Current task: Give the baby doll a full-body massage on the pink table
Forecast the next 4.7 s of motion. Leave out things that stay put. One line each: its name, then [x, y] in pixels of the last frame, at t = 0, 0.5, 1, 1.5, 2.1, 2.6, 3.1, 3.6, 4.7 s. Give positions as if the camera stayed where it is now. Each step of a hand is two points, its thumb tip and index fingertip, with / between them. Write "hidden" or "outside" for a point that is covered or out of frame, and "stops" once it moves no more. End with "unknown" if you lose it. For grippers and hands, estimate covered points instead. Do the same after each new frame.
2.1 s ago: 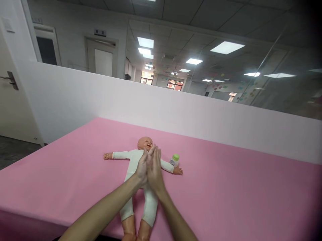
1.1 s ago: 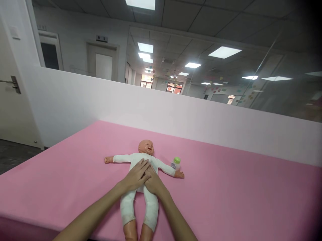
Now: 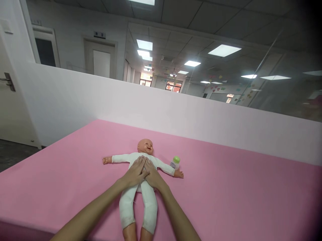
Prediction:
left hand: [149, 170]/[146, 157] [141, 164]/[139, 154] [148, 179]/[149, 163] [143, 162]/[139, 153] [149, 178]/[149, 162] [144, 161]/[140, 153] [141, 175]/[140, 162] [149, 164]/[146, 155] [142, 164]/[145, 162]
right hand: [142, 169]/[140, 157] [150, 165]/[153, 158] [143, 174]/[142, 162] [149, 164]/[151, 157] [144, 174]/[142, 162] [148, 163]/[150, 157] [148, 175]/[149, 165] [144, 167]/[143, 156] [163, 168]/[159, 170]

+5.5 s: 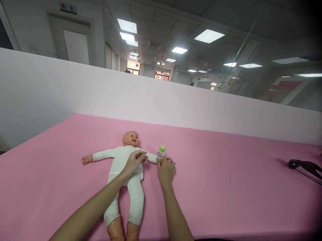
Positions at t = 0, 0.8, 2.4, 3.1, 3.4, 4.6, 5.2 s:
left hand: [147, 154]/[148, 154] [156, 146]/[159, 150] [117, 209]/[121, 194] unknown
right hand: [159, 159]/[162, 158] [165, 155]/[166, 149] [162, 158]/[166, 161] [160, 158]/[161, 160] [164, 152]/[163, 155] [159, 142]/[160, 147] [151, 142]/[151, 143]

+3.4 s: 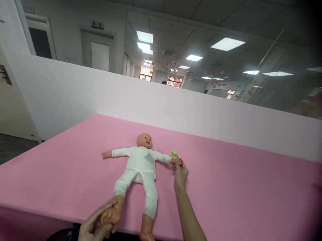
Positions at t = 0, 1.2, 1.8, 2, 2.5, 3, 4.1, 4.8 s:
left hand: [108, 214]/[109, 201] [103, 179]/[107, 178] [111, 172]/[114, 169] [127, 168]/[130, 166] [109, 174]/[112, 172] [104, 178]/[107, 176] [94, 196]/[99, 190] [131, 169]/[134, 165]
right hand: [177, 158]/[175, 161] [172, 147]/[173, 152] [165, 146]/[165, 148] [147, 144]/[147, 150] [169, 145]/[170, 150] [174, 155]/[175, 157] [176, 160]/[177, 163] [148, 145]/[151, 153]

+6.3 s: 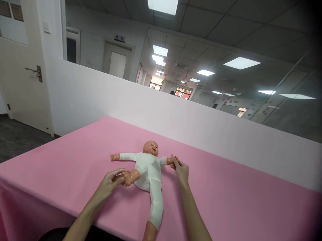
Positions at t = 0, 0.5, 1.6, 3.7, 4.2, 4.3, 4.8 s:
left hand: [127, 175]/[130, 173] [110, 187]/[113, 182] [103, 196]/[107, 190] [115, 163]/[115, 162] [121, 159]/[118, 160] [123, 155]/[120, 154] [129, 144]/[127, 145]
right hand: [172, 157]/[171, 162] [181, 170]/[181, 173] [183, 175]/[184, 178] [161, 215]/[164, 228] [158, 237]/[160, 225] [167, 234]/[169, 221] [176, 230]/[177, 217]

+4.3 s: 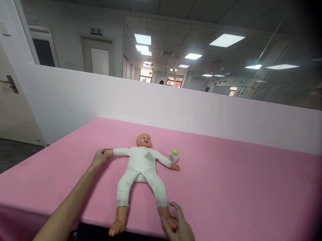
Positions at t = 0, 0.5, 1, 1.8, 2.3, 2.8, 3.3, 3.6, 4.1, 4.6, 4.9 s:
left hand: [114, 153]/[112, 152] [119, 141]/[117, 142] [148, 152]/[144, 155] [112, 146]/[112, 148] [144, 152]/[142, 153] [125, 142]/[124, 142] [119, 141]/[118, 142] [143, 151]/[143, 151] [121, 140]/[122, 141] [114, 142]/[114, 144] [142, 150]/[142, 149]
right hand: [164, 217]/[166, 205] [171, 211]/[172, 200] [150, 183]/[148, 173] [170, 217]/[169, 204] [151, 184]/[150, 172] [160, 201]/[160, 188] unknown

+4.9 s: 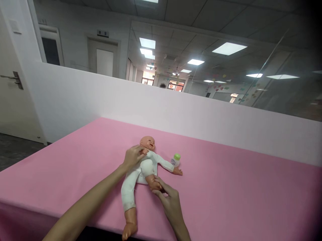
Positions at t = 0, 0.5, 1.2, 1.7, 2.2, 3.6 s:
left hand: [145, 153]/[145, 152] [128, 145]/[128, 146] [138, 155]/[138, 154] [126, 145]/[126, 146] [114, 146]/[114, 148] [119, 143]/[119, 146]
right hand: [154, 189]/[154, 177] [161, 209]/[160, 194] [153, 199]/[153, 185] [157, 198]/[157, 186] [165, 222]/[165, 208] unknown

